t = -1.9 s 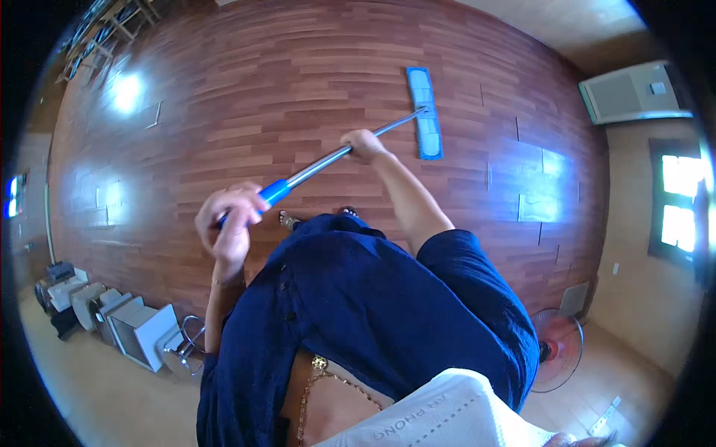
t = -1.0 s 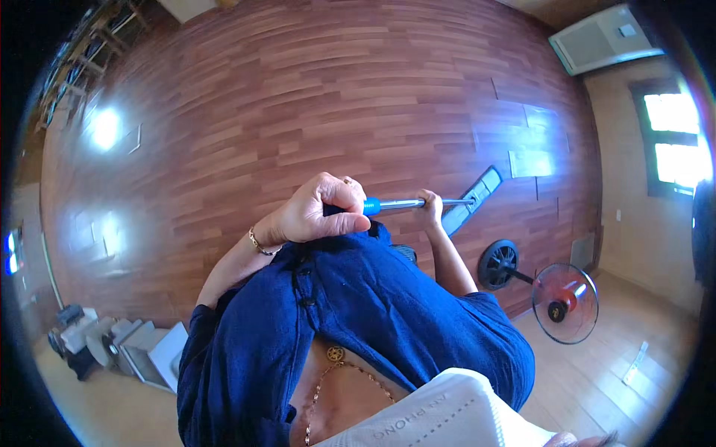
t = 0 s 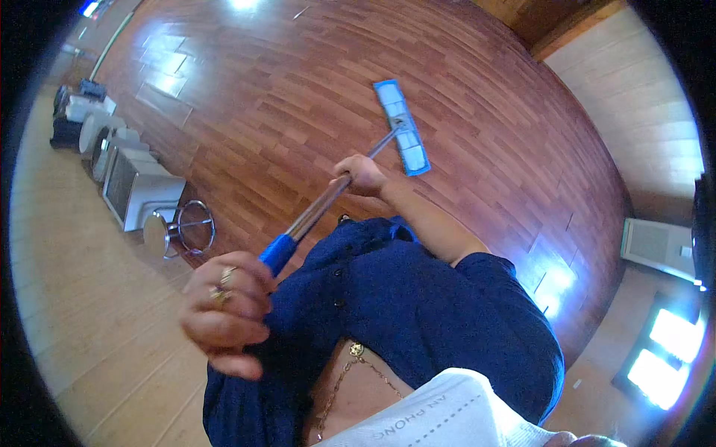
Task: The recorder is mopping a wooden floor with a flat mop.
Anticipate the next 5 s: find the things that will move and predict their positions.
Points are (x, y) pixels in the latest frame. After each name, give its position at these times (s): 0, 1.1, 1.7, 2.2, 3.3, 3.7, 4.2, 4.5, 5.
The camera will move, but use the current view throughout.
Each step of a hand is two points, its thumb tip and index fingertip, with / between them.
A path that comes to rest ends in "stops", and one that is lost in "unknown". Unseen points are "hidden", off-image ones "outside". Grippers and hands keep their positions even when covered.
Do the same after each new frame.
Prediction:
blue flat mop with metal handle: (401, 126) (514, 236) (529, 316) (496, 311) (362, 283) (351, 259) (323, 273) (291, 310) (304, 371)
left hand: (264, 378)/(260, 332) (334, 413)/(349, 376) (488, 344)/(472, 326) (357, 444)/(358, 406) (457, 309)/(450, 297) (464, 262)/(448, 250) (432, 256)/(423, 253) (395, 250)/(384, 252) (355, 268)/(350, 274)
right hand: (341, 185)/(344, 180) (410, 238)/(413, 231) (471, 271)/(471, 286) (418, 278)/(425, 289) (473, 327)/(474, 249) (545, 420)/(548, 386) (543, 432)/(543, 409) (542, 421)/(528, 394) (542, 379)/(511, 368)

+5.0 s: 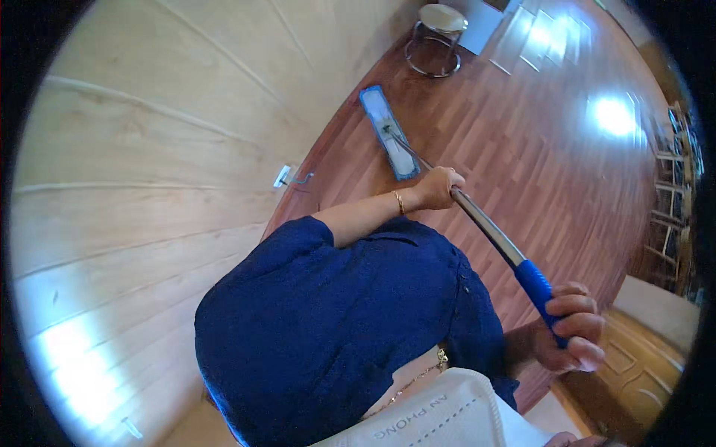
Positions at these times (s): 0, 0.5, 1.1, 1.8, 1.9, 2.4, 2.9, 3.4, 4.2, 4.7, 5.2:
blue flat mop with metal handle: (388, 131) (369, 153) (404, 97) (476, 130) (492, 152) (518, 224) (522, 142) (470, 78) (543, 164) (562, 267) (583, 245)
left hand: (459, 199)/(452, 194) (445, 183)/(449, 179) (444, 148)/(443, 150) (472, 237)/(474, 234) (473, 264)/(474, 259) (450, 320)/(457, 313) (493, 234)/(490, 224) (471, 156)/(460, 150) (491, 247)/(489, 229) (474, 316)/(481, 310) (503, 297)/(506, 291)
right hand: (564, 385)/(571, 347) (584, 393)/(605, 386) (478, 263)/(466, 237) (475, 421)/(479, 387) outside/(467, 427) outside (459, 335)/(472, 325) (478, 221)/(483, 217) (481, 376)/(509, 360) (453, 399)/(469, 400) (509, 358)/(506, 363)

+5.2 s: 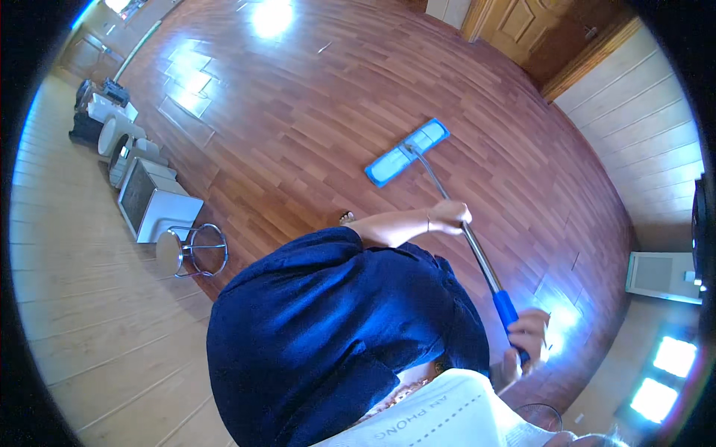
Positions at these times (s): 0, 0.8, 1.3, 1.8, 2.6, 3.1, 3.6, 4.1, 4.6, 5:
blue flat mop with metal handle: (408, 149) (268, 170) (235, 244) (286, 198) (410, 144) (347, 93) (258, 115) (209, 172) (212, 185) (257, 153)
left hand: (462, 229)/(456, 225) (357, 187)/(348, 190) (311, 227)/(308, 238) (377, 208)/(365, 216) (476, 237)/(473, 234) (411, 151)/(410, 151) (327, 145)/(326, 145) (277, 176)/(273, 179) (273, 180)/(269, 186) (274, 182)/(272, 183)
right hand: (502, 351)/(512, 336) (422, 241)/(423, 238) (385, 262)/(389, 260) (471, 277)/(472, 275) (517, 328)/(519, 333) (442, 194)/(443, 194) (351, 177)/(349, 170) (313, 196)/(307, 191) (294, 198)/(288, 194) (223, 262)/(185, 250)

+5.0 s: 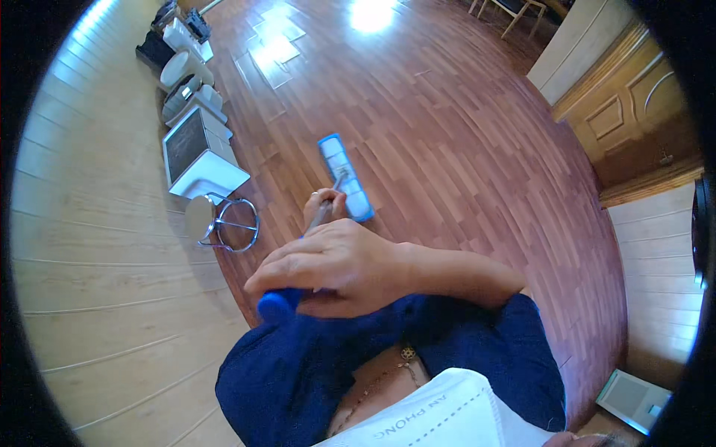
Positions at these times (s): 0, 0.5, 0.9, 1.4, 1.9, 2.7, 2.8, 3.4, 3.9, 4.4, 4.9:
blue flat mop with metal handle: (345, 175) (420, 179) (412, 170) (504, 200) (529, 324) (533, 340) (544, 323) (536, 178) (456, 102) (508, 106) (566, 180)
left hand: (339, 196)/(336, 197) (251, 397)/(175, 332) (191, 354)/(183, 328) (244, 189)/(271, 152) (516, 274)/(521, 282) (520, 341)/(510, 326) (522, 337)/(513, 323) (537, 314)/(533, 294) (515, 231)/(497, 201) (515, 186)/(508, 165) (541, 189)/(557, 172)
right hand: (300, 310)/(262, 290) (286, 297)/(270, 274) (315, 230)/(322, 224) (398, 202)/(402, 202) (478, 295)/(479, 308) (499, 319)/(501, 327) (506, 306)/(509, 313) (481, 206)/(489, 209) (426, 158)/(432, 155) (477, 147)/(482, 148) (535, 201)/(536, 205)

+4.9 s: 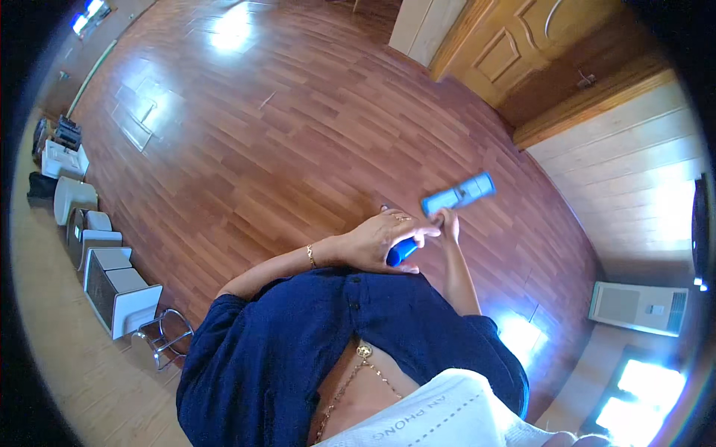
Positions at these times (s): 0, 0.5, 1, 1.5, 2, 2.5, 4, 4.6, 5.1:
blue flat mop with metal handle: (459, 194) (480, 191) (437, 94) (322, 76) (238, 156) (243, 241) (512, 138) (529, 257) (515, 255)
left hand: (414, 269)/(432, 238) (423, 188)/(429, 182) (429, 147)/(415, 145) (369, 154)/(362, 157) (309, 232)/(308, 239) outside (483, 186)/(481, 183) (500, 220)/(497, 214) (501, 188)/(499, 180)
right hand: (433, 211)/(435, 214) (438, 197)/(447, 200) (400, 133)/(406, 134) (313, 135)/(311, 125) (257, 215)/(250, 211) (274, 328)/(273, 321) (456, 167)/(467, 171) (473, 255)/(479, 260) (455, 250)/(460, 253)

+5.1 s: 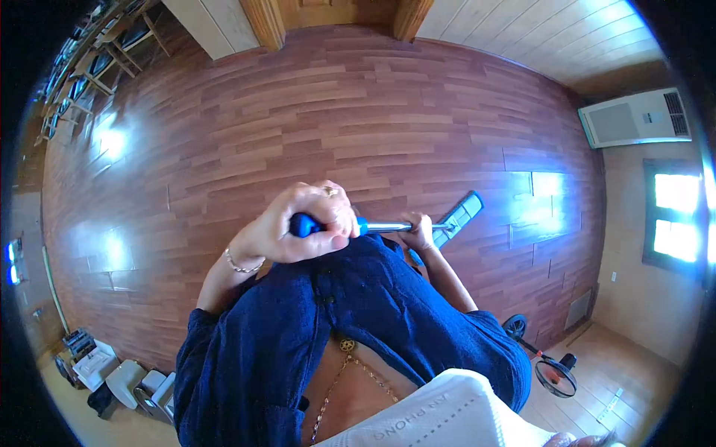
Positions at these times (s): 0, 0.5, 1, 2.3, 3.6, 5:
blue flat mop with metal handle: (449, 227) (353, 171) (235, 208) (181, 267) (220, 350) (377, 305)
left hand: (344, 246)/(334, 242) (286, 375)/(266, 377) (375, 333)/(342, 336) (254, 203)/(251, 206) (282, 286)/(280, 297) (473, 333)/(472, 330)
right hand: (397, 226)/(405, 226) (313, 216)/(333, 210) (288, 227)/(272, 206) (292, 258)/(287, 254) (369, 354)/(357, 364) (522, 442)/(531, 437)

